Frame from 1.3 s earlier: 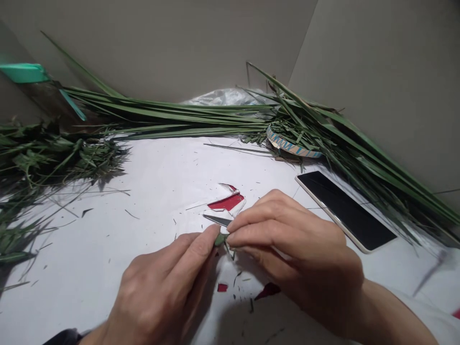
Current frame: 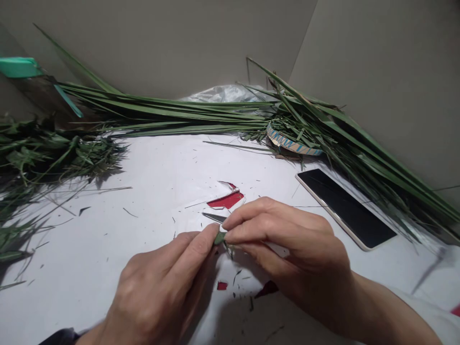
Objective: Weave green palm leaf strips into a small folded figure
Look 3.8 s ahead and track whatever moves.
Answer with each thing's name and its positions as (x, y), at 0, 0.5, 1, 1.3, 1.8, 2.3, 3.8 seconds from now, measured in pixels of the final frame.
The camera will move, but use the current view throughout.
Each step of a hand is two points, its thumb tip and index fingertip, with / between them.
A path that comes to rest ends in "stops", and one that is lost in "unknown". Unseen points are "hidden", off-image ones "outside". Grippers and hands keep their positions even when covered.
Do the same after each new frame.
folded green palm leaf figure: (219, 238) (219, 242) (221, 245) (220, 244) (221, 244) (227, 249) (210, 230)
left hand: (205, 264)/(217, 231) (225, 251)/(235, 248) (228, 257)/(238, 253) (227, 257)/(236, 247) (224, 262)/(231, 243) (236, 259)/(244, 273) (210, 244)/(211, 229)
right hand: (237, 235)/(229, 253) (240, 240)/(232, 260) (248, 229)/(229, 233) (236, 231)/(228, 235) (234, 240)/(236, 248) (239, 241)/(239, 258) (223, 251)/(224, 258)

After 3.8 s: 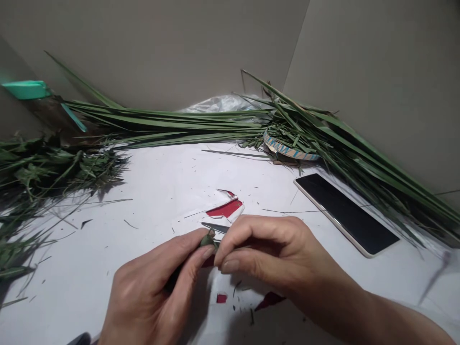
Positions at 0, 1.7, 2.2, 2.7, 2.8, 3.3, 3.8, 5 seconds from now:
folded green palm leaf figure: (206, 241) (222, 250) (225, 248) (218, 247) (216, 249) (217, 256) (217, 255) (212, 250)
left hand: (207, 256)/(209, 240) (202, 296)/(212, 245) unknown
right hand: (218, 263)/(218, 272) (215, 281)/(211, 213) (218, 264)/(212, 228) (225, 236)/(231, 250) (225, 230)/(231, 246) (230, 221)/(236, 233) (223, 231)/(226, 241) (231, 257)/(241, 278)

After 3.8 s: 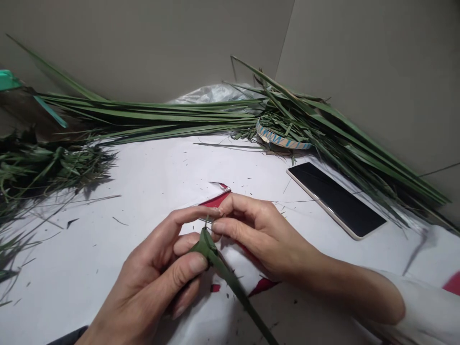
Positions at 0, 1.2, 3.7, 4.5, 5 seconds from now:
folded green palm leaf figure: (206, 246) (201, 241) hidden (193, 246) (194, 245)
thin palm leaf rib: (295, 201) (295, 201) (308, 199) (311, 205) (313, 204)
left hand: (209, 240)/(216, 219) (203, 239)/(205, 261) unknown
right hand: (212, 222)/(215, 232) (219, 247)/(230, 267) (242, 246)/(222, 263) (231, 261)/(211, 269) (227, 259)/(223, 276)

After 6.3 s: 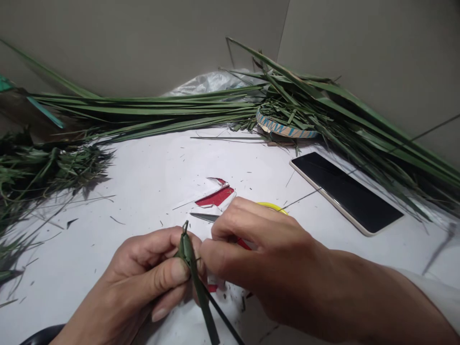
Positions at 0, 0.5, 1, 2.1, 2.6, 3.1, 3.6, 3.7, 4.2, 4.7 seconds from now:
folded green palm leaf figure: (186, 251) (188, 249) (188, 240) hidden (187, 240) (188, 241) (190, 245) (191, 245) (197, 255) (200, 256)
thin palm leaf rib: (310, 194) (312, 195) (312, 196) hidden (287, 180) stops
left hand: (196, 256)/(197, 286) (199, 253)/(202, 258) (200, 247)/(199, 267) unknown
right hand: (231, 241)/(220, 278) (231, 245)/(221, 281) (218, 262)/(212, 292) (259, 193)/(246, 202) (206, 278)/(207, 273) (223, 236)/(219, 256) (217, 252)/(226, 273) (221, 247)/(225, 269) (207, 237)/(215, 238) (213, 245)/(215, 231)

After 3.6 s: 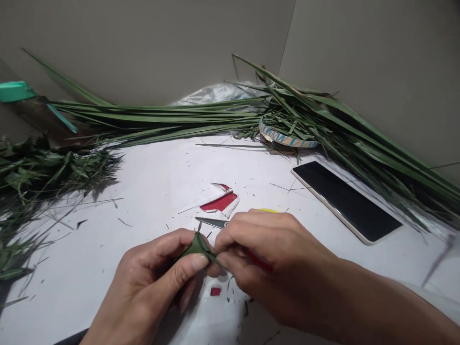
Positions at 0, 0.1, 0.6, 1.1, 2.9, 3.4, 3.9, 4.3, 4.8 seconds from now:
folded green palm leaf figure: (198, 246) (199, 246) (205, 256) (208, 257) (211, 261) (214, 266) (217, 274) (223, 282) (219, 273)
left hand: (207, 248)/(204, 280) (208, 250)/(207, 277) (211, 256)/(220, 277) (206, 261)/(222, 274) unknown
right hand: (224, 254)/(231, 274) (227, 249)/(231, 270) (216, 239)/(223, 240) (221, 246)/(223, 233) (224, 251)/(213, 229) (222, 251)/(211, 228) (220, 258)/(223, 264) (215, 266)/(231, 262) (230, 237)/(229, 254)

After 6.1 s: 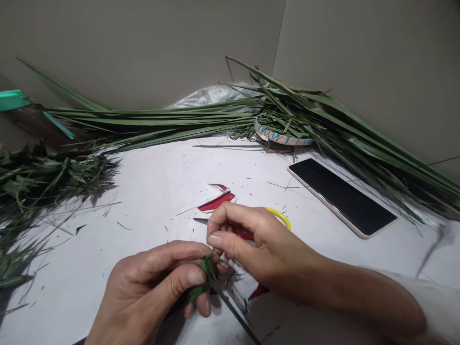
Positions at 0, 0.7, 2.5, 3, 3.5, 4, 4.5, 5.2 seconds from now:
folded green palm leaf figure: (207, 269) (196, 259) (161, 225) (171, 227) (168, 228) (178, 244) (176, 248) (170, 257)
left hand: (209, 260)/(215, 255) (196, 253)/(202, 256) (169, 213)/(164, 216) (180, 216)/(176, 214) (173, 221)/(173, 203) (181, 245)/(177, 223) (165, 236)/(170, 239) (152, 233)/(152, 244)
right hand: (210, 236)/(213, 248) (208, 253)/(212, 259) outside unknown

